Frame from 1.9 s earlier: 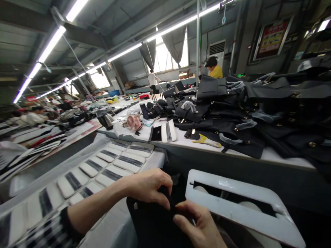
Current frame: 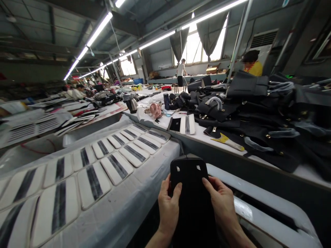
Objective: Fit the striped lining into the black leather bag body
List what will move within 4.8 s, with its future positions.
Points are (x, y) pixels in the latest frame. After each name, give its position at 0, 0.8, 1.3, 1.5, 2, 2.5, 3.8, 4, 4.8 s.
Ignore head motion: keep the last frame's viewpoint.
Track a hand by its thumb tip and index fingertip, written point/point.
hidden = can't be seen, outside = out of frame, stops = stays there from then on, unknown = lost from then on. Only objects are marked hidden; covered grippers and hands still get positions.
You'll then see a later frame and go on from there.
black leather bag body with striped lining: (191, 201) (190, 192) (186, 189) (183, 189) (183, 194) (187, 195) (184, 208) (185, 208) (184, 199)
left hand: (178, 183)/(173, 173) (175, 176)/(167, 167) (176, 160)/(178, 158) (177, 152)/(182, 156) (187, 165)/(193, 159) (191, 182)/(202, 176) (189, 181)/(195, 170) (189, 180)/(195, 169) (173, 155)/(182, 162)
right hand: (203, 178)/(201, 177) (204, 181)/(203, 183) (200, 177)/(202, 164) (190, 168)/(185, 160) (187, 171)/(183, 174) (193, 217)/(184, 219) (187, 237)/(182, 242) (189, 243)/outside (195, 190)/(201, 193)

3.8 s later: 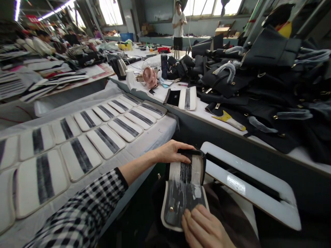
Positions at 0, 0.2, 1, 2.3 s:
black leather bag body with striped lining: (184, 192) (185, 192) (182, 180) (182, 175)
left hand: (190, 163)/(198, 151) (190, 162)/(197, 150) (172, 133)/(182, 140) (170, 159)/(164, 151)
right hand: (188, 225)/(180, 225) (190, 232)/(186, 238) (195, 171)/(201, 174) (193, 169)/(201, 169)

